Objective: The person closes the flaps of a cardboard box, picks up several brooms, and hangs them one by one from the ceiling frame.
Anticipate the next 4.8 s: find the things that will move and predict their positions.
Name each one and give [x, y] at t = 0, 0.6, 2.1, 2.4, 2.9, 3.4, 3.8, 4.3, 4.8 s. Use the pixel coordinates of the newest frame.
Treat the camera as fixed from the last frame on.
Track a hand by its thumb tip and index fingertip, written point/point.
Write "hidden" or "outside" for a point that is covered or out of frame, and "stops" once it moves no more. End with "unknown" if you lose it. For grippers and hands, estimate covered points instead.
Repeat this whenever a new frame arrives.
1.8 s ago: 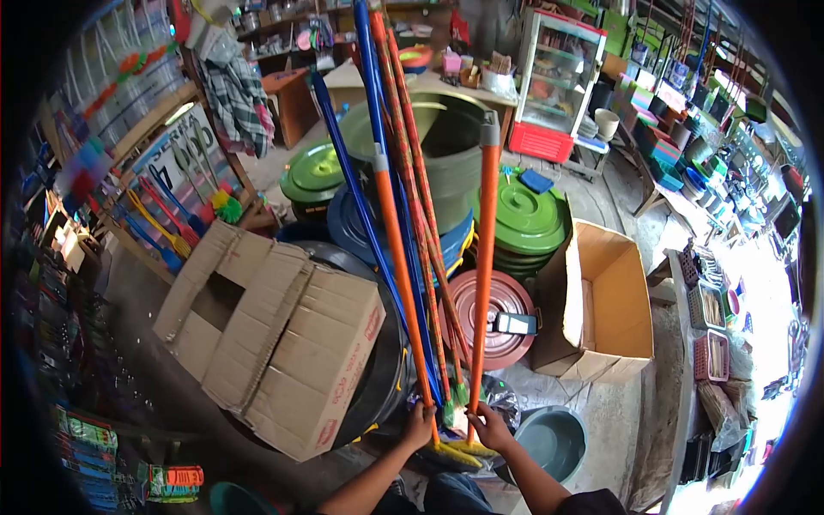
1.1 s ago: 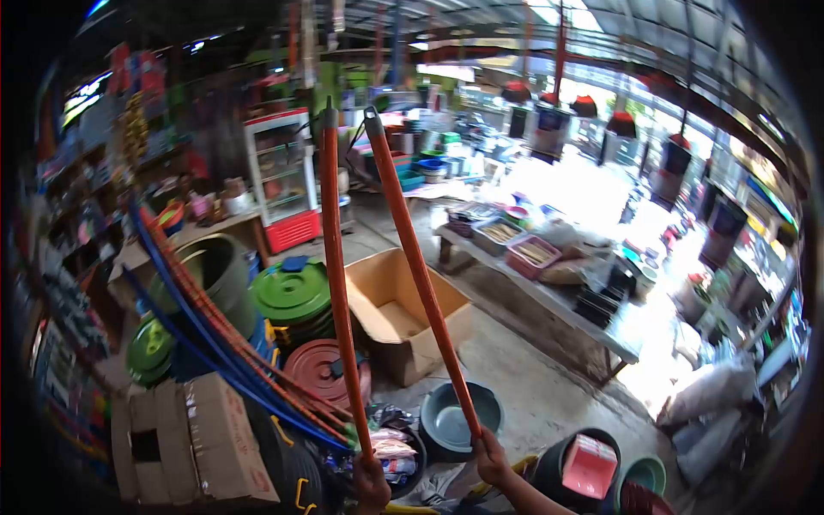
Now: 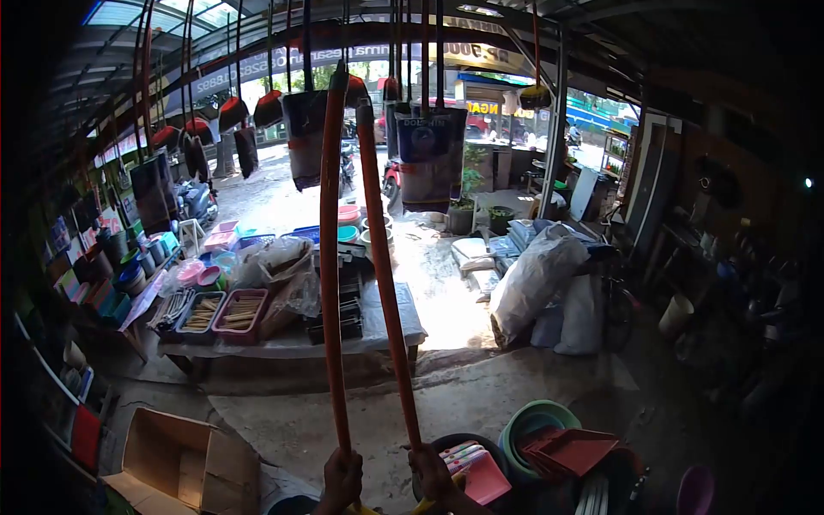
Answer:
orange-handled broom with yellow head: [390, 315] [439, 247] [498, 189] [478, 183] [480, 168] [492, 161] [505, 145] [513, 106] [506, 71]
orange-handled broom with yellow head: [331, 303] [418, 211] [514, 176] [489, 165] [469, 159] [459, 162] [478, 145] [505, 118] [511, 108]
left hand: [357, 456]/[355, 459] [394, 321]/[394, 323] [509, 213]/[510, 217] [489, 193]/[491, 196] [471, 181]/[470, 185] [466, 184]/[465, 187] [475, 170]/[475, 171] [487, 146]/[489, 147] [493, 141]/[496, 139]
right hand: [420, 455]/[408, 449] [434, 337]/[429, 335] [509, 248]/[511, 249] [495, 236]/[497, 238] [486, 204]/[487, 207] [490, 189]/[492, 193] [498, 173]/[500, 176] [516, 127]/[520, 125] [512, 77]/[512, 73]

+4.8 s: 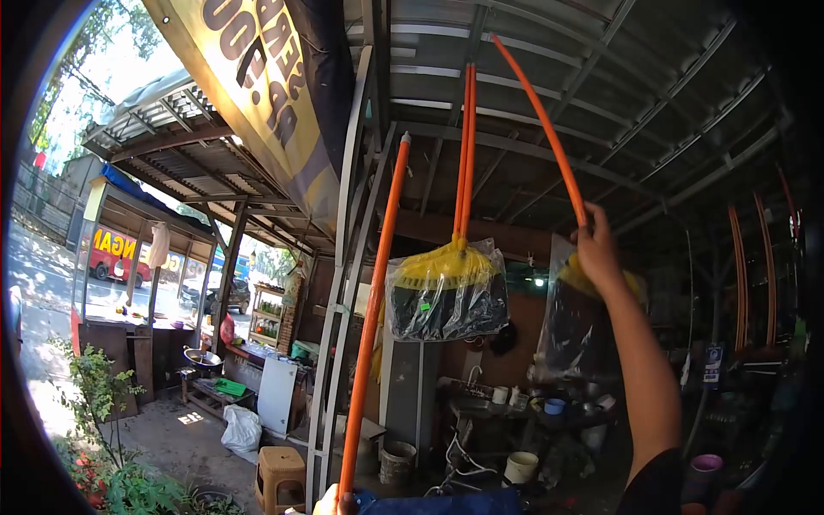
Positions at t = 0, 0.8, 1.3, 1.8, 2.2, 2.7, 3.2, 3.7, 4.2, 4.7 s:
orange-handled broom with yellow head: [570, 187] [562, 126] [555, 117] [556, 119] [570, 127] [575, 191] [542, 230] [475, 212] [475, 212] [444, 186]
orange-handled broom with yellow head: [369, 335] [376, 330] [405, 323] [406, 331] [419, 337] [434, 338] [455, 306] [503, 291] [535, 267] [557, 176]
left hand: [344, 508]/[345, 492] [355, 501]/[361, 495] [368, 477]/[374, 474] [369, 480]/[378, 478] [373, 487]/[379, 484] [391, 486]/[395, 483] [426, 435]/[434, 440] [507, 322]/[508, 330] [530, 273]/[524, 260] [444, 246]/[428, 192]
right hand: [582, 226]/[582, 208] [564, 140]/[567, 128] [560, 133]/[563, 121] [561, 133]/[564, 121] [573, 139]/[576, 126] [580, 214]/[586, 193] [542, 258]/[556, 234] [489, 398]/[505, 350] [517, 317]/[544, 278] [553, 193]/[566, 168]

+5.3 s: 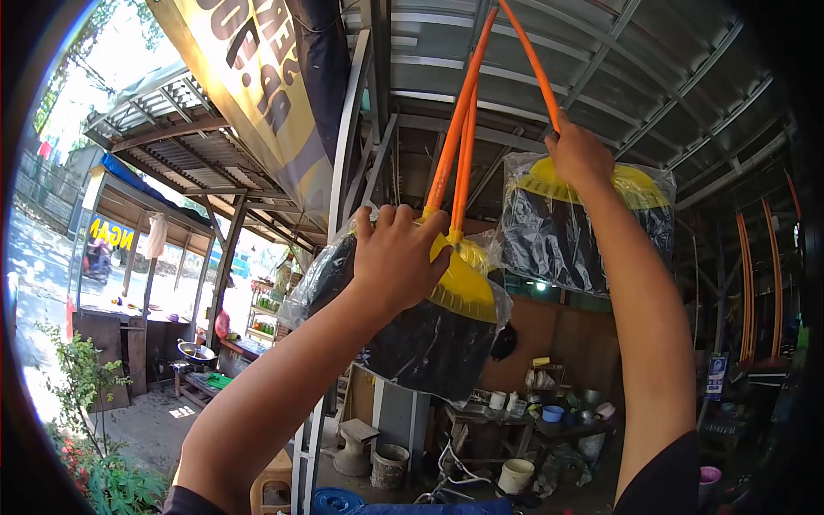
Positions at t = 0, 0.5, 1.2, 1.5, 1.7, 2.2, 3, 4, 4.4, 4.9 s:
orange-handled broom with yellow head: [442, 174] [456, 171] [466, 172] [471, 172] [475, 178] [485, 192] [498, 210] hidden hidden hidden
orange-handled broom with yellow head: [555, 118] [563, 124] [575, 129] [582, 134] [584, 137] [594, 184] [509, 211] hidden hidden hidden
right hand: [552, 138]/[564, 114] [561, 144]/[573, 120] [574, 149]/[584, 123] [581, 154]/[589, 126] [582, 161]/[592, 132] [595, 222]/[608, 193] [537, 289]/[551, 261] unknown

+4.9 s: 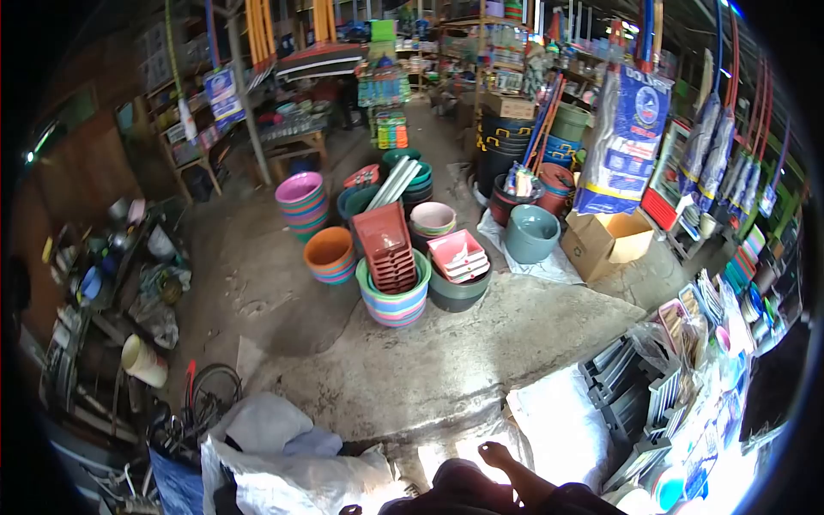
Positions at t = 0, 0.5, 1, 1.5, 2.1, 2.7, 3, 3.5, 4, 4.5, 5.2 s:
left hand: [363, 504]/[361, 499] [387, 377]/[386, 376] [402, 315]/[400, 314] [440, 258]/[436, 261] [503, 222]/[499, 225] [488, 205]/[485, 207] [474, 184]/[473, 188] [486, 156]/[485, 158] [500, 141]/[500, 144] [510, 141]/[511, 144] [538, 142]/[535, 144]
right hand: [478, 449]/[481, 448] [498, 439]/[502, 440] [514, 303]/[515, 308] [537, 291]/[538, 301] [563, 285]/[564, 294] [561, 210]/[562, 215] [541, 205]/[544, 212] [532, 174]/[535, 180] [542, 148]/[549, 150] stops

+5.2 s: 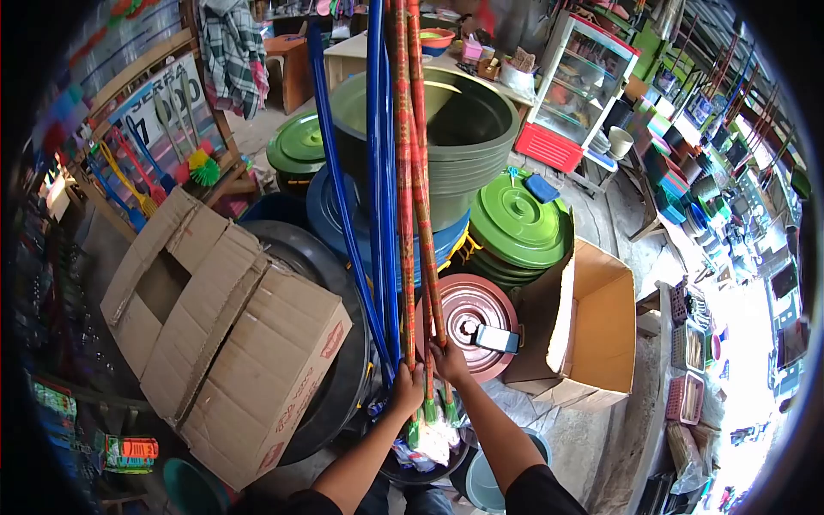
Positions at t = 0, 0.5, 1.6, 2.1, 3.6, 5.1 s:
red patterned broom with green head: [426, 245] [478, 206] [748, 373] hidden hidden hidden
red patterned broom with green head: [407, 245] [354, 226] [611, 258] [722, 491] hidden hidden
left hand: [422, 366]/[414, 368] [414, 394]/[412, 389] [524, 500]/[510, 498] outside unknown
right hand: [431, 345]/[436, 341] [471, 352]/[474, 345] outside/[626, 514] unknown

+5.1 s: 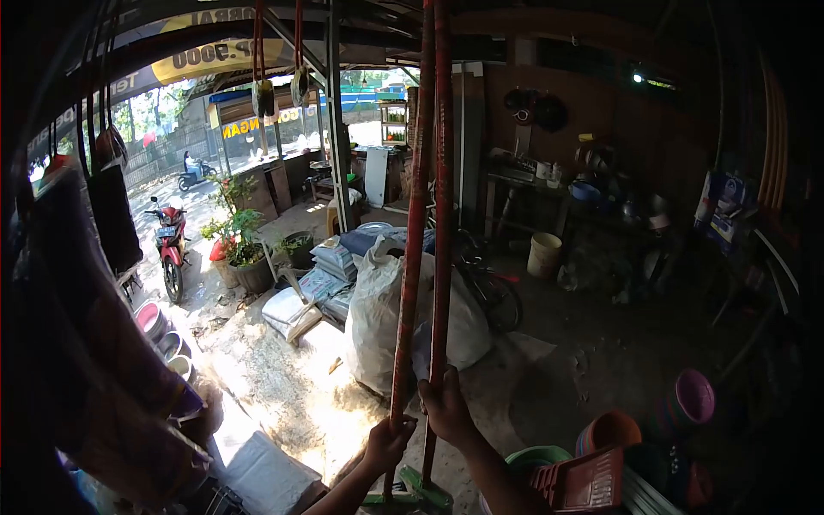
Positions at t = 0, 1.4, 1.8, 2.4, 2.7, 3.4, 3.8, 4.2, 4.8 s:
red patterned broom with green head: [442, 270] [352, 154] [361, 138] [397, 118] [421, 91] [418, 32] [406, 18] [412, 20] [415, 12]
red patterned broom with green head: [408, 303] [329, 164] [333, 146] [353, 125] [352, 123] [346, 113] [351, 119] [351, 120] [360, 119]
left hand: [412, 425]/[412, 424] [348, 215]/[350, 216] [345, 198]/[347, 198] [357, 176]/[360, 177] [358, 174]/[360, 177] [349, 172]/[350, 172] [349, 175]/[351, 175] stops
right hand: [422, 387]/[430, 379] [355, 230]/[358, 221] [346, 237]/[348, 233] [398, 164]/[401, 162] [423, 104]/[427, 105] [418, 36]/[426, 37] [407, 22]/[416, 25] [412, 23]/[420, 25] [412, 15]/[423, 13]

